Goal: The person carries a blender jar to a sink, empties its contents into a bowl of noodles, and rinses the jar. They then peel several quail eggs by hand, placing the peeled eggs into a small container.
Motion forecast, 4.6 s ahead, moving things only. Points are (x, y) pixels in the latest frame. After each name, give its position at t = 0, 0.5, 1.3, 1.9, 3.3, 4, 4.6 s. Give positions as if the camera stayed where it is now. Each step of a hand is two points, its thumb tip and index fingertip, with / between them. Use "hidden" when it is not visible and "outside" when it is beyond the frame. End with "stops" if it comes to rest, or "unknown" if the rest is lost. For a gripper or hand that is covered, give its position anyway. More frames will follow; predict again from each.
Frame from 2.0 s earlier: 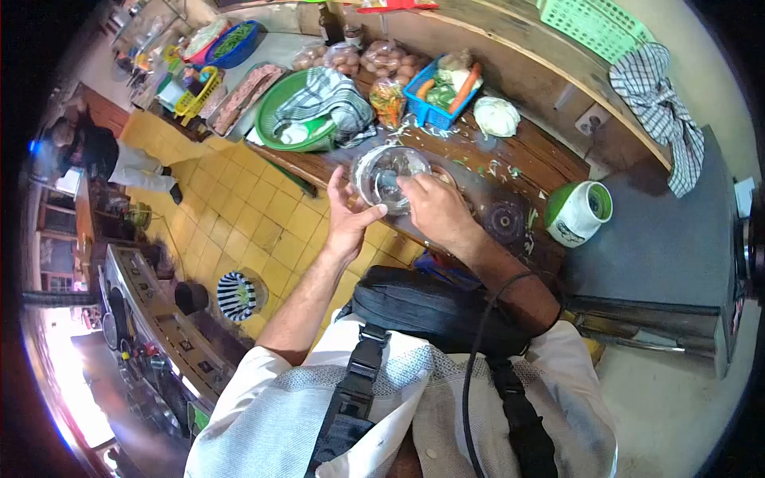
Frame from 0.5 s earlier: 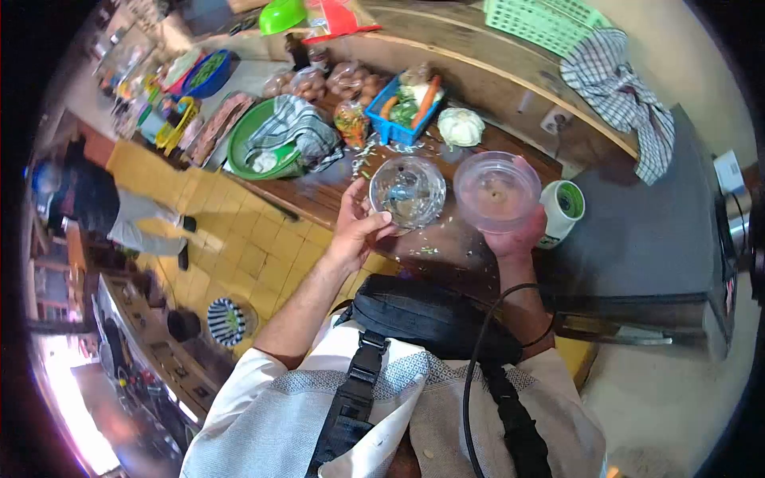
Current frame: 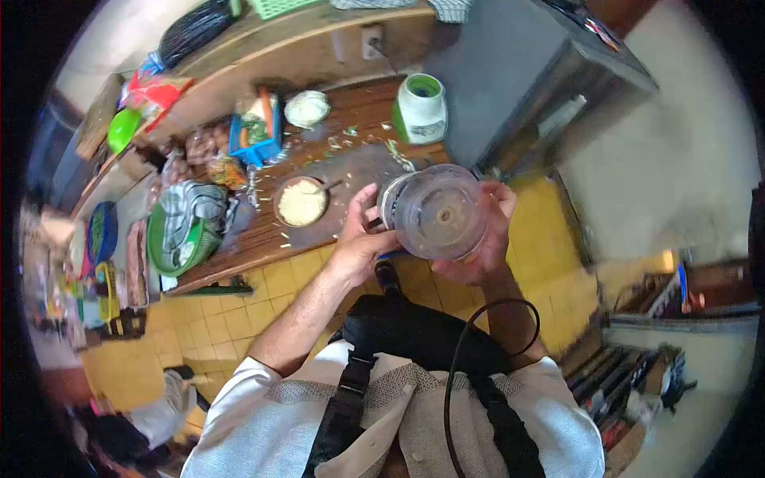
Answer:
clear blender jar: (404, 206) (590, 289) (676, 311) (700, 294) (718, 242) (718, 223) (724, 246)
translucent blender lid: (443, 213) (610, 314) (682, 330) (707, 308) (722, 250) (724, 229) (728, 251)
left hand: (400, 233)/(375, 185) (576, 308)/(573, 257) (677, 299)/(675, 300) (695, 295)/(697, 290) (717, 236)/(714, 242) (717, 215)/(715, 219) (723, 241)/(721, 248)
right hand: (433, 261)/(480, 188) (587, 337)/(613, 324) (671, 332)/(680, 329) (700, 306)/(707, 307) (719, 249)/(724, 248) (718, 229)/(724, 226) (724, 248)/(729, 250)

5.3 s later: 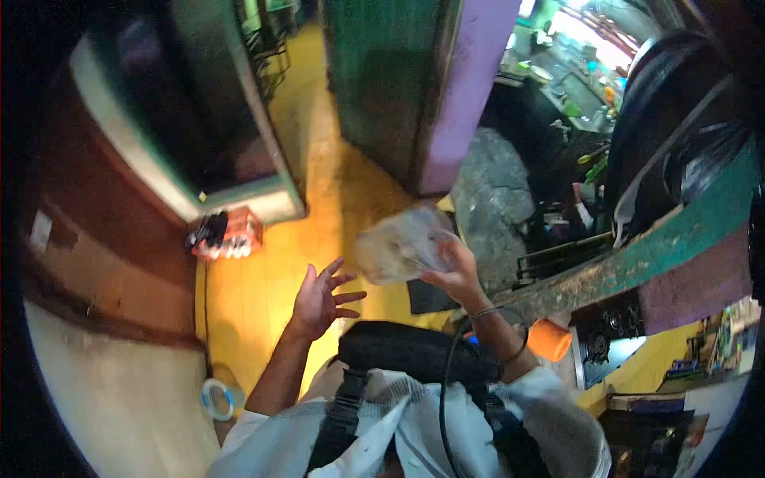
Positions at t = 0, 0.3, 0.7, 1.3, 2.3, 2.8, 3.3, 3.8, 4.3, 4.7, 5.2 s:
clear blender jar: (394, 247) (488, 258) (523, 205) (543, 164) (549, 89) (574, 92) (568, 113) stops
translucent blender lid: (436, 238) (513, 258) (536, 205) (558, 167) (556, 90) (577, 91) (570, 112) stops
gray bowl of noodles: hidden (540, 76) (540, 76) (540, 76) (540, 76) (540, 76) (540, 76) (540, 76) (541, 77) (548, 87) (559, 92)
plastic bag of quail eggs: hidden hidden hidden hidden (538, 76) (538, 76) (538, 76) (538, 76) (537, 77) (551, 81) (577, 97)
left hand: (310, 260)/(345, 260) (403, 166)/(418, 181) (426, 171)/(423, 179) (455, 141)/(452, 145) (484, 105)/(482, 107) (508, 74)/(507, 77) (525, 70)/(523, 72) (534, 73)/(532, 75) (533, 74)/(535, 78) (538, 81)/(540, 86) (550, 87)/(552, 91)
right hand: (421, 271)/(437, 247) (491, 265)/(506, 269) (525, 205)/(538, 208) (546, 160)/(553, 168) (551, 89)/(558, 90) (571, 89)/(577, 92) (566, 109)/(571, 112) (558, 82)/(558, 83) (542, 75)/(542, 75) (556, 79)/(557, 79) (580, 95)/(581, 96)

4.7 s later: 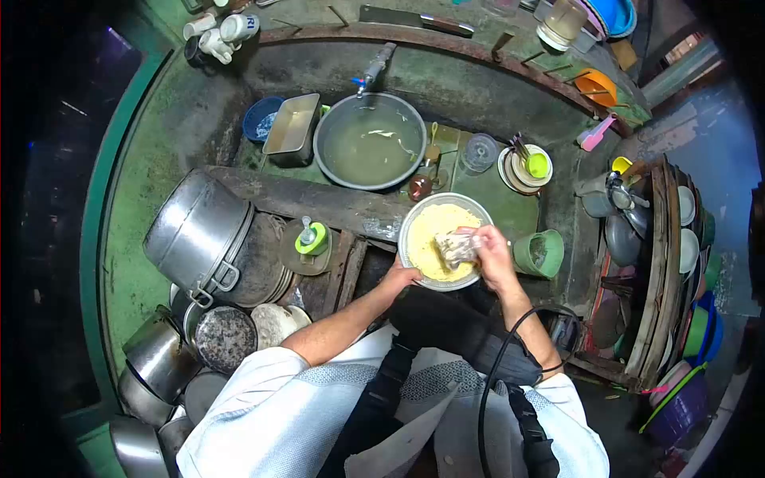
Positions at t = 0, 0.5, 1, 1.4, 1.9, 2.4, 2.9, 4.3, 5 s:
gray bowl of noodles: (446, 241) (485, 234) (484, 231) stops
plastic bag of quail eggs: (457, 247) (585, 296) (586, 303) (526, 261) (499, 254) (495, 254) stops
large gray basin: (369, 141) (369, 141) (369, 141) (369, 141) (370, 142) (371, 143) (371, 138) (390, 131) (384, 124)
left hand: (417, 274)/(414, 246) (466, 262)/(467, 243) (467, 257)/(468, 250) (462, 248)/(454, 241) (339, 166)/(324, 159) (335, 166)/(329, 164) (348, 124)/(336, 131) (396, 173)/(394, 160) (383, 153)/(376, 139)
right hand: (472, 234)/(473, 233) (601, 301)/(601, 294) (602, 304)/(599, 302) (545, 246)/(541, 246) (509, 237)/(513, 245) stops

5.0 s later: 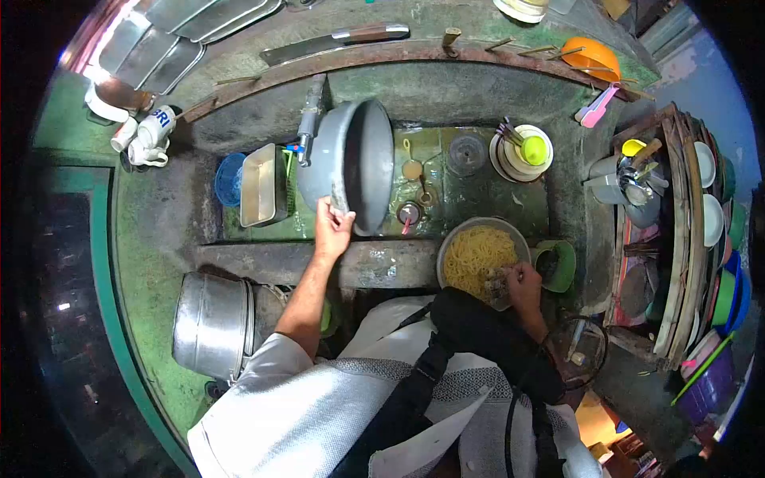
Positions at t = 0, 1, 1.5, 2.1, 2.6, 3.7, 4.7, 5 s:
gray bowl of noodles: (483, 261) (482, 261) (483, 263) (479, 261) (460, 265) (465, 268) stops
plastic bag of quail eggs: (496, 283) (496, 285) (502, 275) (540, 293) (575, 333) (491, 287) (507, 292) (515, 285)
left hand: (352, 211)/(339, 200) (307, 153)/(294, 150) (306, 142)/(292, 154) (457, 283)/(453, 274) (440, 298)/(443, 286) (439, 295)/(433, 270) (441, 284)/(436, 262) (436, 287)/(442, 265)
right hand: (511, 266)/(515, 272) (508, 266)/(514, 271) (519, 263)/(521, 269) (558, 284)/(557, 286) (584, 332)/(583, 323) (505, 269)/(508, 274) (524, 270)/(519, 275) (535, 267)/(526, 266)

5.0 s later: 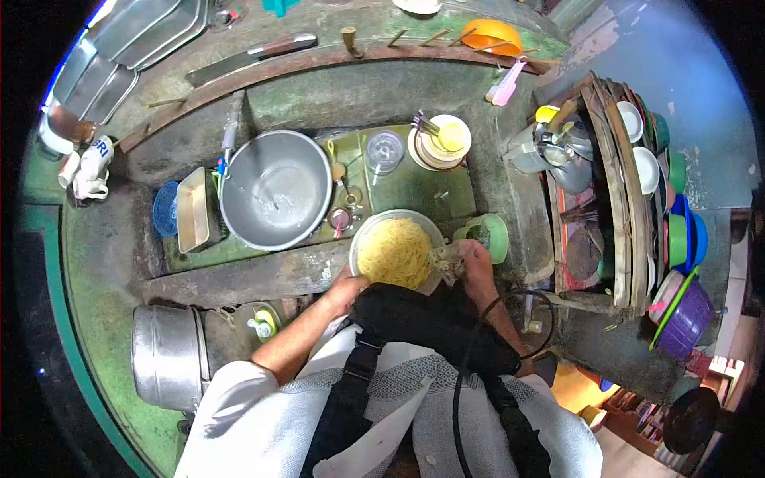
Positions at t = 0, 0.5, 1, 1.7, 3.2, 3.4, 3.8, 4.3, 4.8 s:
gray bowl of noodles: (397, 252) (400, 224) (555, 216) (562, 227) stops
plastic bag of quail eggs: (447, 262) (521, 246) (596, 259) (569, 236) hidden (557, 240) stops
red-rimmed glass cup: (225, 18) hidden hidden hidden (240, 6) (243, 6) (235, 15) (312, 121) (320, 217)
small lime-green bowl: (452, 136) (452, 136) (452, 136) (452, 136) (452, 136) (452, 136) (452, 136) (453, 133) (464, 150)
left hand: (370, 279)/(373, 258) (387, 265)/(384, 244) (535, 227)/(533, 222) (536, 224)/(521, 209) (241, 12)/outside (248, 14)/outside (241, 20)/(221, 1) (269, 124)/(291, 111) (315, 229)/(309, 200)
right hand: (463, 240)/(454, 241) (545, 224)/(535, 224) (621, 249)/(610, 242) (591, 230)/(584, 226) (541, 216)/(545, 210) (515, 184)/(516, 178) (441, 158)/(440, 154) (430, 143)/(433, 136) (449, 158)/(451, 152)

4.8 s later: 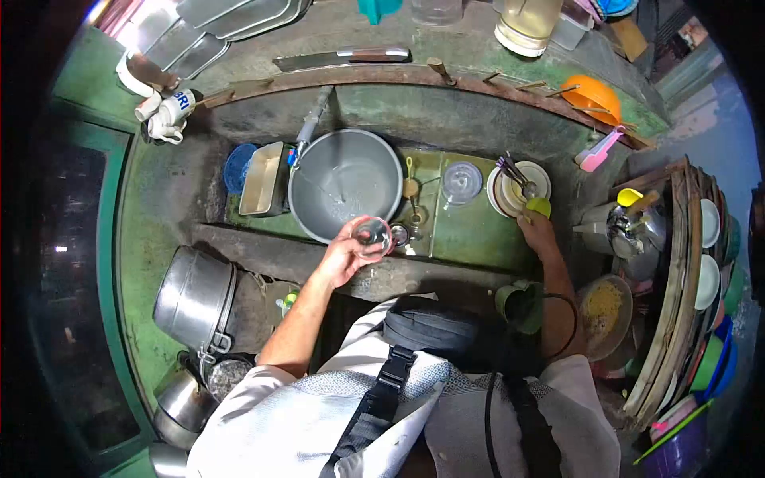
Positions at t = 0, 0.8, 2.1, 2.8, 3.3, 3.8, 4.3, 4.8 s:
plastic bag of quail eggs: (594, 327) (594, 327) hidden (560, 323) (434, 317) (407, 285) (403, 268) (400, 280)
red-rimmed glass cup: (371, 237) (338, 272) stops
small lime-green bowl: (538, 208) (533, 190) (458, 285) stops
speckled quail egg: hidden hidden hidden hidden hidden (463, 306) (481, 329) (474, 312)
left hand: (362, 247)/(367, 216) (329, 268)/(330, 258) (374, 314)/(375, 310) (490, 342)/(490, 309) (422, 314)/(428, 297) (406, 287)/(399, 271) (401, 273)/(396, 254) (397, 285)/(390, 256)
right hand: (519, 213)/(523, 206) (512, 207)/(519, 202) (583, 337)/(590, 327) (583, 337)/(582, 332) (439, 343)/(436, 331) (458, 309)/(465, 299) (478, 329)/(485, 320) (472, 316)/(475, 302)

